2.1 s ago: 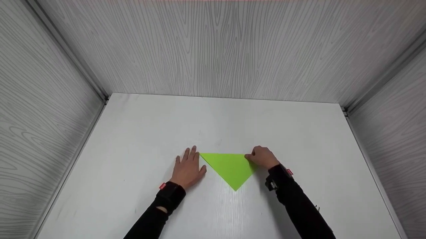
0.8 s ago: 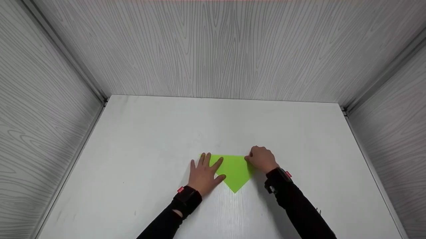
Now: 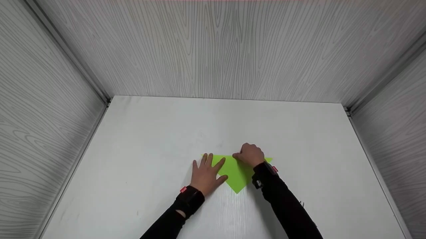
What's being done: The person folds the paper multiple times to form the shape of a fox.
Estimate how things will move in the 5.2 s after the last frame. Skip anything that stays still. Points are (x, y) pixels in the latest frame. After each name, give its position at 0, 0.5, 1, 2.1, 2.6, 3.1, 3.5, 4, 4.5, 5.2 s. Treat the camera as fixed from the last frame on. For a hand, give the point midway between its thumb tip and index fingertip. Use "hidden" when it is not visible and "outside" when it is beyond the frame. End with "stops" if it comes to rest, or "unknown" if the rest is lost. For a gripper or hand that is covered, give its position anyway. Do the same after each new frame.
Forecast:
left hand: (223, 165) (222, 165) (222, 165) (222, 165) (223, 165) (223, 165) (223, 164) (222, 164) (215, 157) (228, 160)
right hand: (235, 155) (249, 155) (263, 154) (273, 155) (265, 149) (242, 159) (236, 161) stops

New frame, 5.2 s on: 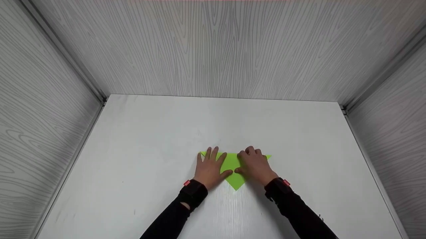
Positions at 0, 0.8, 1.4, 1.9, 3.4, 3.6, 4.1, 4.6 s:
left hand: (226, 159) (213, 158) (203, 156) (218, 157) (224, 147) (226, 149) stops
right hand: (235, 161) (235, 161) (235, 162) (235, 160) (243, 151) (242, 152) (236, 152) (235, 151)

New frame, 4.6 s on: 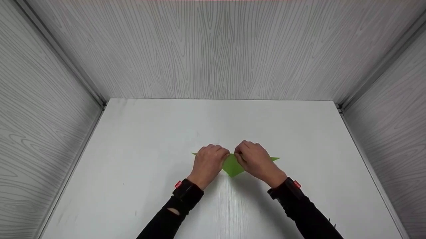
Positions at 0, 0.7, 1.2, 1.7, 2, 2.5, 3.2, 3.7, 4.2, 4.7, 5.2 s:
green folded paper: (233, 163) (233, 166) (232, 166) (232, 166) (232, 165) (230, 164) (226, 164) (220, 163) (213, 160) (225, 163) (229, 162)
left hand: (226, 150) (225, 153) (223, 153) (223, 153) (224, 152) (221, 151) (219, 151) (211, 150) (204, 149) (216, 151) (222, 149)
right hand: (233, 150) (234, 154) (237, 154) (239, 154) (241, 153) (248, 153) (250, 155) (255, 155) (261, 150) (240, 149) (237, 152)

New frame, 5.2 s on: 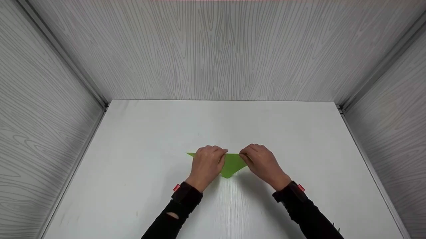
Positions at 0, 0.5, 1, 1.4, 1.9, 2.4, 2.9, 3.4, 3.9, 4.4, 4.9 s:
green folded paper: (230, 163) (232, 164) (232, 164) (234, 162) (234, 162) (236, 161) (238, 160) (243, 159) (242, 158) (247, 153) (240, 162)
left hand: (223, 149) (230, 152) (227, 152) (222, 152) (222, 151) (216, 150) (212, 148) (205, 147) (203, 148) (193, 143) (209, 147)
right hand: (238, 152) (237, 153) (240, 153) (244, 151) (245, 152) (248, 151) (250, 151) (255, 150) (254, 149) (260, 147) (252, 152)

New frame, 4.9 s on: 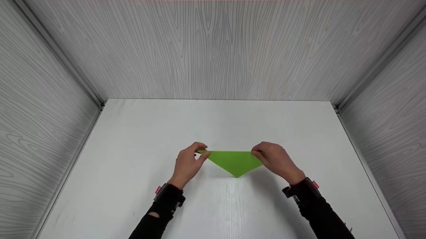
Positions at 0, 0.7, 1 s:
green folded paper: (238, 161) (230, 167) (230, 169)
left hand: (206, 147) (198, 151) (197, 152)

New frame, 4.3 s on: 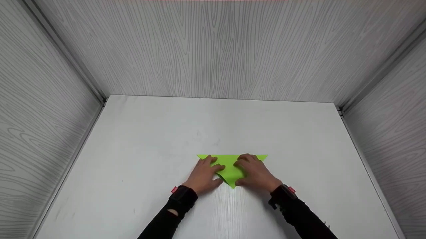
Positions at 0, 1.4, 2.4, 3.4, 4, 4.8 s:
right hand: (232, 171) (241, 163) (239, 159) (239, 159) (240, 158) (235, 168)

